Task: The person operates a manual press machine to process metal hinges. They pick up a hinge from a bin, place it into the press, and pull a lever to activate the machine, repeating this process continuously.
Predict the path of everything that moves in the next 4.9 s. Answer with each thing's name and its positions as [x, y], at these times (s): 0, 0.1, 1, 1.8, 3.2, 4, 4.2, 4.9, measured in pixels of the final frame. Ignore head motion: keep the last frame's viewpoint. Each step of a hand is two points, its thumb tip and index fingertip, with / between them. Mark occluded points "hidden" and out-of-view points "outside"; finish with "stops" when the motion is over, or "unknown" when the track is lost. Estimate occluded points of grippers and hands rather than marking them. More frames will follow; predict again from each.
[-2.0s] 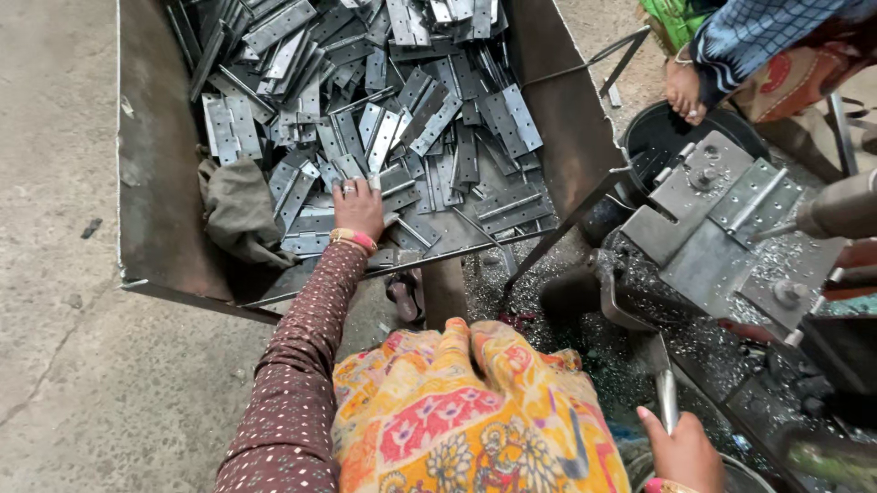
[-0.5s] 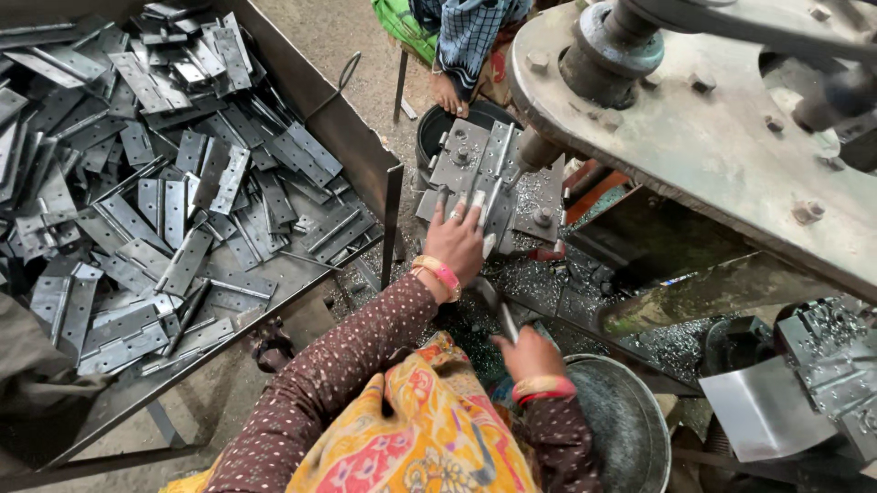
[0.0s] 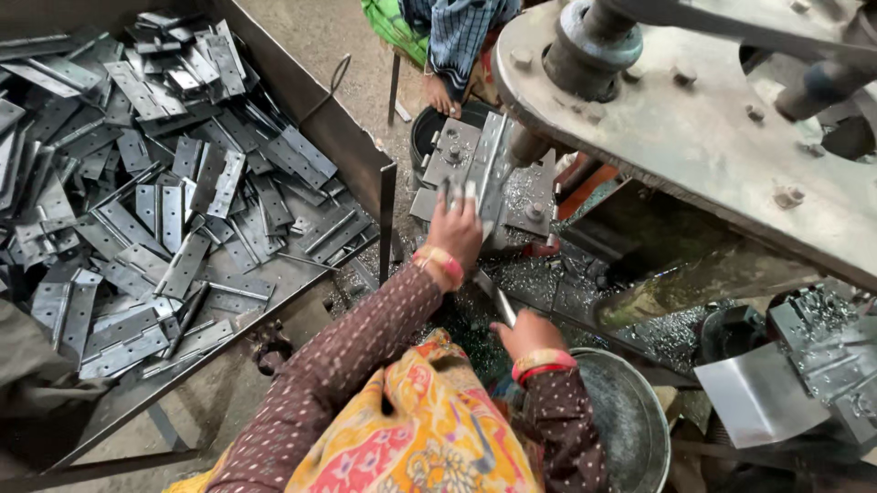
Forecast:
bent metal press lever: [495, 296] [493, 299] [491, 306] [491, 306] [498, 299] [496, 303] [485, 314] [486, 312]
steel butt hinge: [482, 192] [482, 186] [492, 171] [495, 155] [460, 212] [484, 189] [485, 182] [491, 168]
left hand: [475, 228]/[466, 222] [479, 217]/[469, 211] [480, 219]/[474, 219] [479, 198]/[474, 200] [471, 244]/[448, 204] [484, 219]/[470, 202] [474, 216]/[467, 205] [479, 223]/[472, 218]
right hand: [494, 331]/[518, 336] [493, 334]/[517, 338] [487, 340]/[509, 341] [494, 343]/[513, 348] [512, 298]/[539, 291] [493, 339]/[518, 333] [482, 353]/[503, 353] [480, 348]/[504, 352]

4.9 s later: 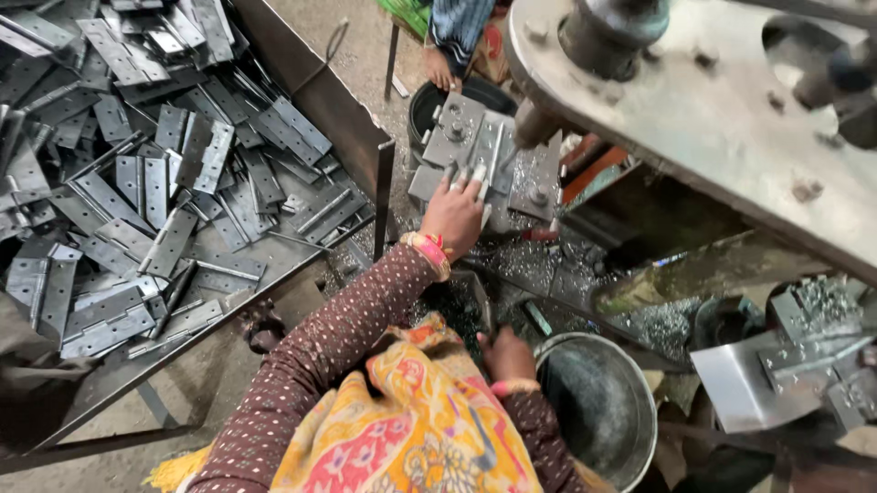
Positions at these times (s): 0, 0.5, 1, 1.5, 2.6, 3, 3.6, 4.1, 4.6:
bent metal press lever: [482, 301] [485, 307] [492, 296] [493, 300] [496, 303] [504, 293] [499, 302] [498, 311] [499, 302]
steel butt hinge: [166, 245] [166, 245] [163, 254] [161, 261] [408, 197] [495, 217] [507, 207] [510, 187] [510, 164]
left hand: [479, 211]/[472, 207] [482, 208]/[478, 204] [200, 246]/[186, 239] [190, 246]/[169, 240] [402, 194]/[402, 161] [487, 241]/[484, 207] [488, 237]/[484, 214] [490, 217]/[484, 208] [490, 203]/[486, 195]
right hand: [476, 337]/[500, 342] [482, 344]/[503, 354] [495, 341]/[519, 351] [495, 343]/[523, 354] [496, 343]/[521, 349] [503, 330]/[530, 332] [497, 341]/[521, 344] [494, 349]/[517, 356] [496, 338]/[520, 341]

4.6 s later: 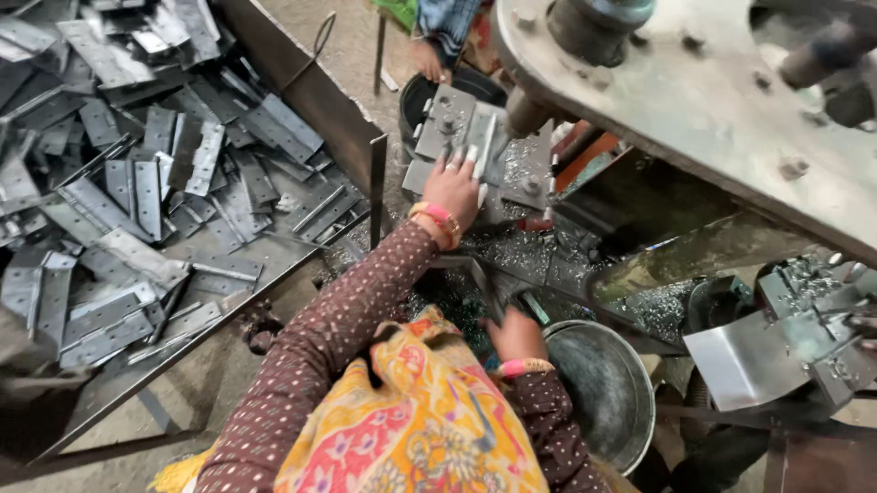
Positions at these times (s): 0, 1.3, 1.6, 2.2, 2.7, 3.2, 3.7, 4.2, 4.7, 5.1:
steel butt hinge: [485, 147] [478, 183] [492, 219] [465, 177] [478, 177] [482, 170] [482, 145] [488, 127] [486, 139] [486, 139]
steel butt hinge: [144, 259] [144, 259] [144, 259] [144, 259] [144, 259] [144, 259] [144, 259] [144, 259] [144, 259] [141, 236]
left hand: [474, 189]/[470, 182] [473, 219]/[471, 205] [475, 229]/[482, 214] [464, 221]/[454, 199] [476, 215]/[462, 207] [477, 199]/[467, 193] [472, 195]/[469, 191] [473, 179]/[467, 182] [285, 223]/[261, 212] [149, 231]/[128, 221]
right hand: [484, 323]/[508, 326] [500, 294]/[520, 298] [517, 279]/[542, 272] [509, 285]/[526, 283] [474, 334]/[500, 332] [475, 333]/[496, 334] [473, 330]/[493, 335] [480, 323]/[505, 328] [493, 334]/[518, 345] [488, 334]/[513, 345]

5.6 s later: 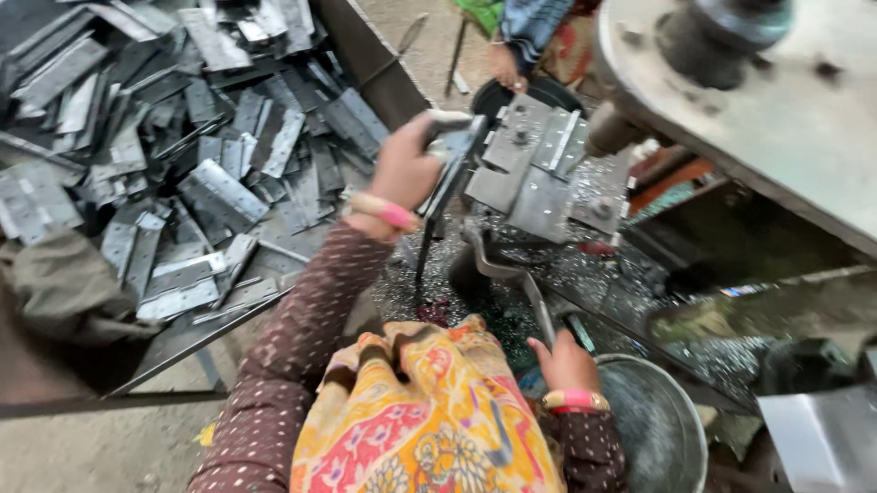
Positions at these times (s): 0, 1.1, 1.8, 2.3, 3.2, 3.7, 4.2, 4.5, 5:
bent metal press lever: [536, 301] [529, 307] [544, 286] [551, 284] [566, 306] [553, 292] [539, 300] [529, 316] [531, 309]
steel butt hinge: [452, 164] [543, 196] [558, 152] [564, 137] [545, 229] [518, 177] [549, 189] [548, 192] [550, 170]
left hand: [446, 151]/[459, 115] [527, 231]/[530, 211] [548, 191]/[539, 184] [542, 182]/[538, 181] [533, 255]/[539, 236] [541, 207]/[543, 181] [549, 223]/[536, 201] [535, 228]/[526, 214] [537, 214]/[532, 204]
right hand: [531, 339]/[558, 347] [528, 339]/[550, 343] [539, 323]/[567, 328] [540, 322]/[568, 329] [586, 297]/[610, 291] [569, 296]/[596, 289] [533, 329]/[558, 328] [517, 346]/[538, 345] [523, 340]/[543, 344]

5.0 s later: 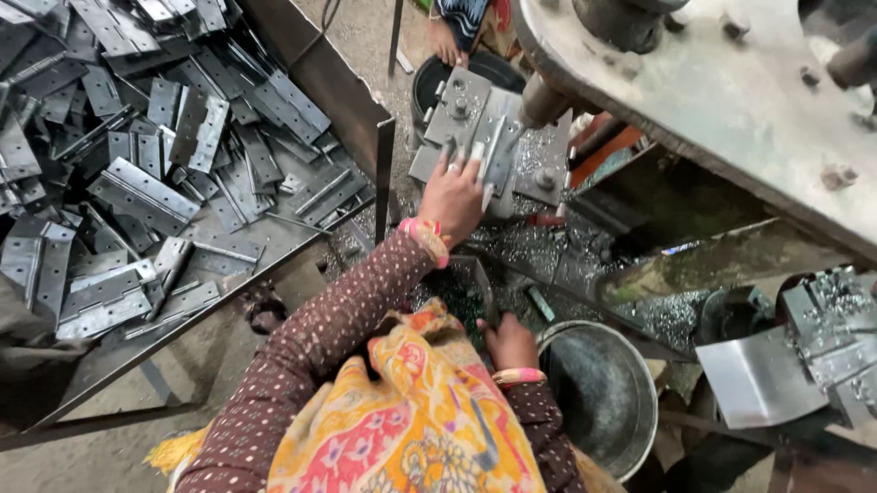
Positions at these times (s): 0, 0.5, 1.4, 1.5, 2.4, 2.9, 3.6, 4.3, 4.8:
bent metal press lever: [485, 290] [483, 289] [502, 274] [499, 271] [513, 282] [515, 276] [499, 290] [499, 284] [495, 279]
steel butt hinge: [491, 151] [498, 139] [515, 115] [515, 115] [515, 115] [515, 115] [522, 97] hidden hidden
steel butt hinge: [144, 196] [144, 196] [144, 196] [144, 196] [465, 143] [505, 163] [509, 164] [506, 152] [516, 124]
left hand: [479, 196]/[474, 186] [476, 192]/[471, 192] [365, 185]/[352, 176] [247, 188]/[217, 178] [447, 159]/[449, 126] [516, 187]/[498, 162] [498, 196]/[491, 179] [492, 188]/[489, 176] [493, 180]/[489, 177]
right hand: [479, 322]/[499, 324] [473, 324]/[497, 330] [501, 318]/[528, 328] [502, 317]/[531, 326] [505, 314]/[530, 318] [508, 310]/[533, 312] [494, 318]/[514, 324] [495, 315]/[519, 319] [486, 321]/[509, 326]

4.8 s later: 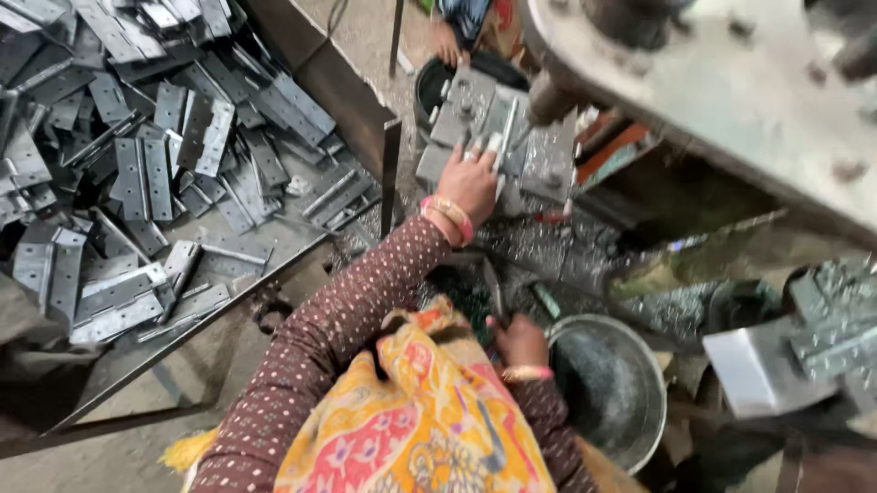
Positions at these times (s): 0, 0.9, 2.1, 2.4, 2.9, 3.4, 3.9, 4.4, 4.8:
bent metal press lever: [492, 285] [512, 278] [493, 296] [496, 285] [495, 290] [492, 288] [493, 291] [501, 280] [501, 279]
steel butt hinge: [507, 131] [492, 174] [494, 175] [493, 172] [497, 155] [507, 133] [501, 116] [513, 121] [513, 121]
left hand: [486, 186]/[483, 183] [486, 227]/[485, 203] [482, 203]/[480, 186] [487, 204]/[477, 194] [485, 197]/[479, 186] [486, 191]/[483, 188] [478, 194]/[476, 178] [194, 278]/[142, 249] [122, 322]/[128, 291]
right hand: [483, 326]/[506, 331] [526, 267]/[552, 268] [481, 332]/[519, 312] [491, 324]/[521, 312] [487, 319]/[514, 318] [491, 323]/[513, 325] [493, 329]/[517, 339] [501, 328]/[528, 336] [502, 330]/[530, 339]

